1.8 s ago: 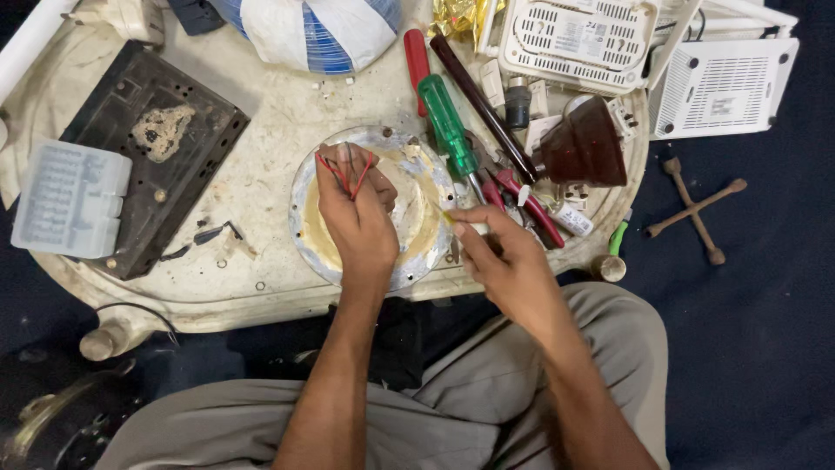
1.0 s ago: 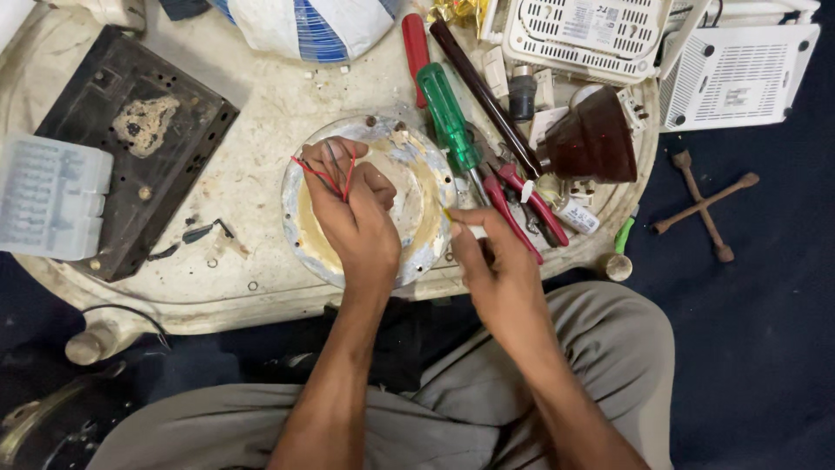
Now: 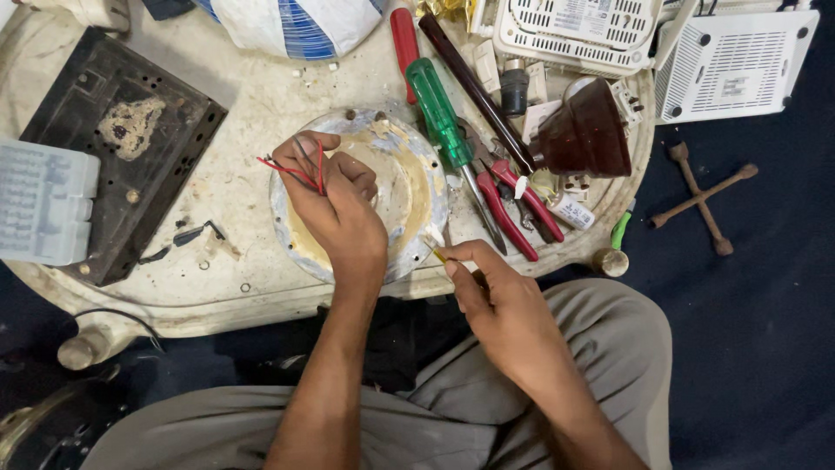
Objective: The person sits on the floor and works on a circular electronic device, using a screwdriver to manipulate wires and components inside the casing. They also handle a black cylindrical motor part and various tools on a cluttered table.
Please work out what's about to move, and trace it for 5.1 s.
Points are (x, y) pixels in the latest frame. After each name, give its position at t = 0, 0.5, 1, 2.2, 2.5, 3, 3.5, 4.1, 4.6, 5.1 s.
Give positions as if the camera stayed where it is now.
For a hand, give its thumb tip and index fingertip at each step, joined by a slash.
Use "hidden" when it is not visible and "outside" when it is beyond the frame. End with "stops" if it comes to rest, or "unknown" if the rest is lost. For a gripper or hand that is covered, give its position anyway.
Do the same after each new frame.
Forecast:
small yellow screwdriver: (451, 262) (451, 243) (454, 235) (457, 232) (460, 234) (463, 238) (459, 233) (462, 234) (457, 233) (452, 242)
left hand: (328, 158)/(325, 146) (315, 148)/(321, 145) (313, 150)/(323, 150) (316, 140)/(336, 149) (331, 141)/(344, 147) (327, 131)/(349, 144) (333, 134)/(355, 147) (331, 135)/(353, 143) stops
right hand: (451, 266)/(451, 253) (448, 256)/(455, 238) (448, 247)/(447, 232) (453, 237)/(456, 221) (453, 246)/(458, 229) (453, 242)/(456, 226) (450, 234)/(454, 219) (453, 233)/(455, 217) (452, 245)/(456, 232) (451, 249)/(456, 238)

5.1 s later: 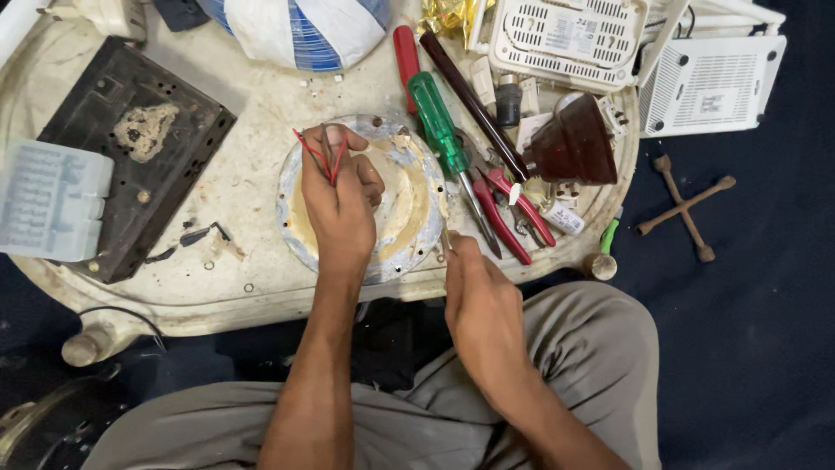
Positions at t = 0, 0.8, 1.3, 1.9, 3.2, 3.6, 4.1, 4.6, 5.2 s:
small yellow screwdriver: (451, 243) (478, 233) (458, 227) (461, 229) (449, 202) (444, 196) (473, 233) (475, 246) (458, 245)
left hand: (337, 138)/(354, 143) (335, 140)/(351, 144) (342, 136)/(363, 143) (347, 146)/(364, 146) (366, 134)/(370, 167) (371, 136)/(368, 169) (341, 151)/(353, 154) (338, 138)/(354, 163) (342, 138)/(361, 163)
right hand: (450, 249)/(456, 239) (470, 241)/(472, 227) (450, 231)/(453, 214) (457, 231)/(459, 218) (440, 211)/(440, 195) (443, 213)/(435, 191) (461, 238)/(462, 215) (470, 253)/(461, 230) (453, 252)/(448, 234)

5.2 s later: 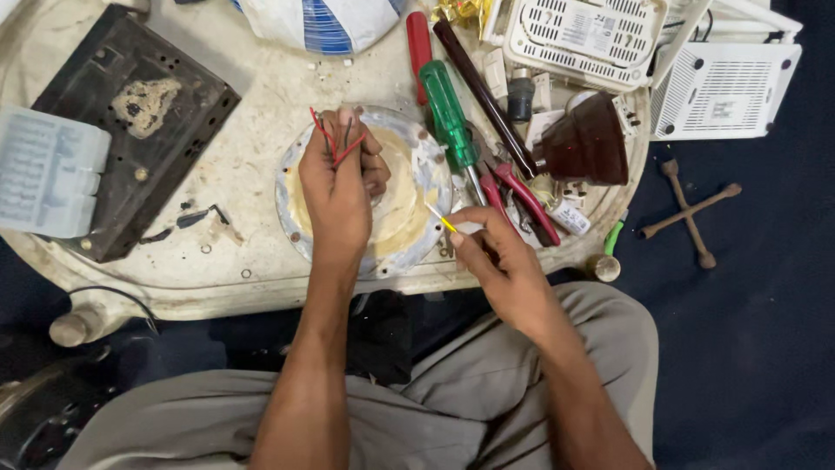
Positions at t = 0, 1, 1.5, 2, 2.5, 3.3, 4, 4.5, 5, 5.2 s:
small yellow screwdriver: (461, 235) (463, 241) (463, 250) (450, 265) (451, 268) (460, 235) (456, 235) (453, 246) (450, 247) (438, 239)
left hand: (348, 121)/(365, 147) (345, 111)/(365, 147) (357, 116)/(372, 142) (349, 113)/(365, 144) (345, 112)/(359, 148) (373, 118)/(361, 131) (359, 119)/(376, 142) (349, 116)/(369, 143) (355, 118)/(370, 143) (367, 140)/(368, 153)
right hand: (455, 242)/(451, 223) (451, 242)/(452, 224) (453, 258)/(455, 239) (439, 269)/(437, 242) (438, 269)/(439, 244) (448, 230)/(451, 204) (443, 226)/(443, 195) (439, 238)/(439, 206) (438, 236)/(440, 205) (431, 238)/(431, 208)

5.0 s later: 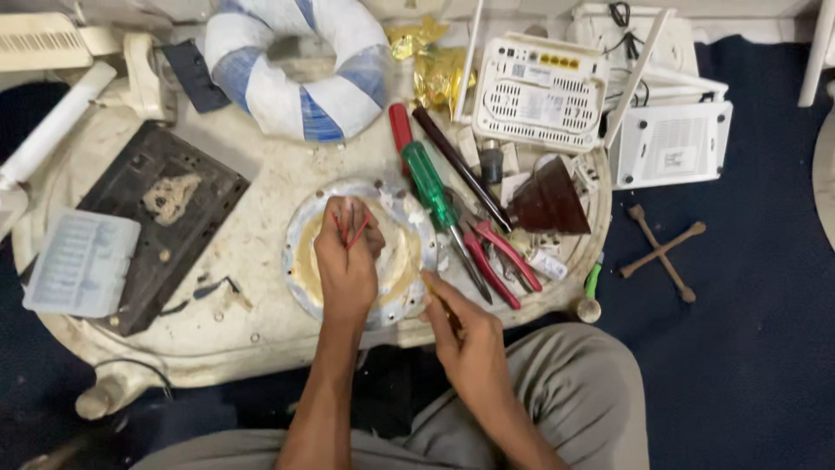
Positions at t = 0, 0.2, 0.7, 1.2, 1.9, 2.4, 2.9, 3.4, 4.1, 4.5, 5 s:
small yellow screwdriver: (441, 304) (430, 298) (433, 296) (429, 295) (437, 294) (432, 301) (435, 294) (442, 291) (443, 282) (443, 279) (442, 297)
left hand: (351, 202)/(365, 221) (363, 219)/(364, 229) (354, 206)/(370, 222) (357, 209)/(372, 221) (358, 206)/(372, 223) (352, 202)/(369, 221) stops

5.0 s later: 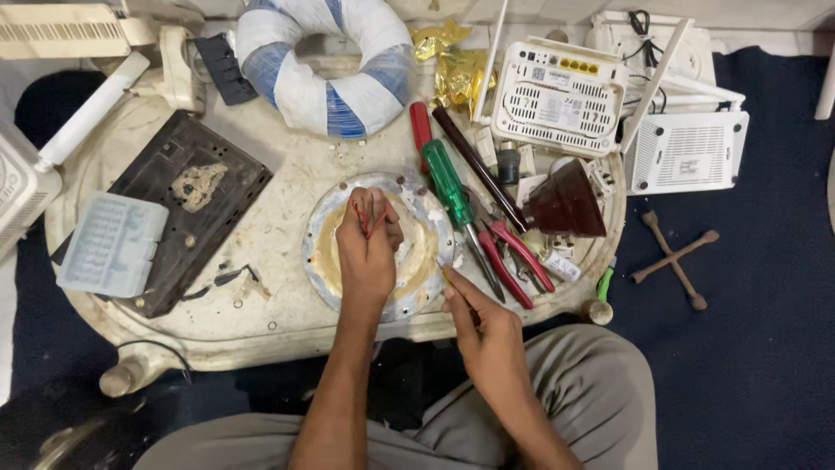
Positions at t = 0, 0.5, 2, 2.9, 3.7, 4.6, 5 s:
round metal motor housing with red wires: (378, 247) (379, 249) (377, 247) (395, 258) (392, 243) (384, 241) (383, 241)
small yellow screwdriver: (459, 294) (467, 308) (463, 280) (481, 294) (484, 261) (472, 267) (475, 264)
left hand: (376, 197)/(388, 220) (392, 200)/(378, 198) (373, 198)/(384, 203) (404, 248)/(400, 232) (398, 232)/(392, 224) (391, 232)/(386, 226) (391, 232)/(386, 226)
right hand: (452, 295)/(453, 270) (456, 304)/(455, 274) (455, 275)/(459, 256) (470, 296)/(475, 268) (481, 266)/(485, 240) (462, 263)/(463, 237) (467, 263)/(466, 234)

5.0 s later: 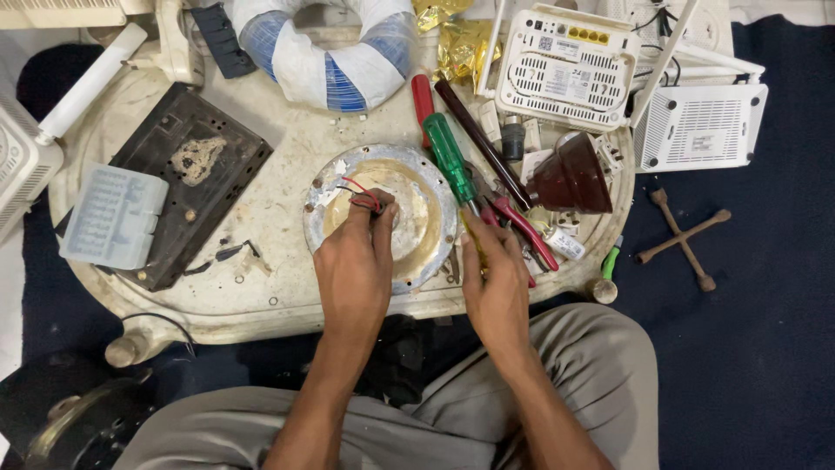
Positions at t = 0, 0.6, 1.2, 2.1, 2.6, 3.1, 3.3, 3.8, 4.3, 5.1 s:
small yellow screwdriver: (476, 244) (483, 240) (471, 268) (470, 278) (465, 293) (458, 286) (455, 266) (453, 276) (450, 271) (454, 265)
left hand: (389, 209)/(384, 203) (391, 210)/(382, 202) (393, 215)/(390, 196) (399, 201)/(389, 189) (392, 194)/(398, 184) (393, 197)/(399, 187) (399, 196)/(401, 186) (390, 195)/(393, 185) (397, 185)/(402, 184) (393, 183)/(403, 184)
right hand: (468, 242)/(468, 213) (473, 238)/(474, 211) (467, 270)/(466, 242) (458, 272)/(462, 247) (457, 293)/(457, 259) (457, 285)/(454, 255) (459, 279)/(458, 250) (460, 295)/(452, 259) (460, 297)/(452, 256) (461, 285)/(458, 250)

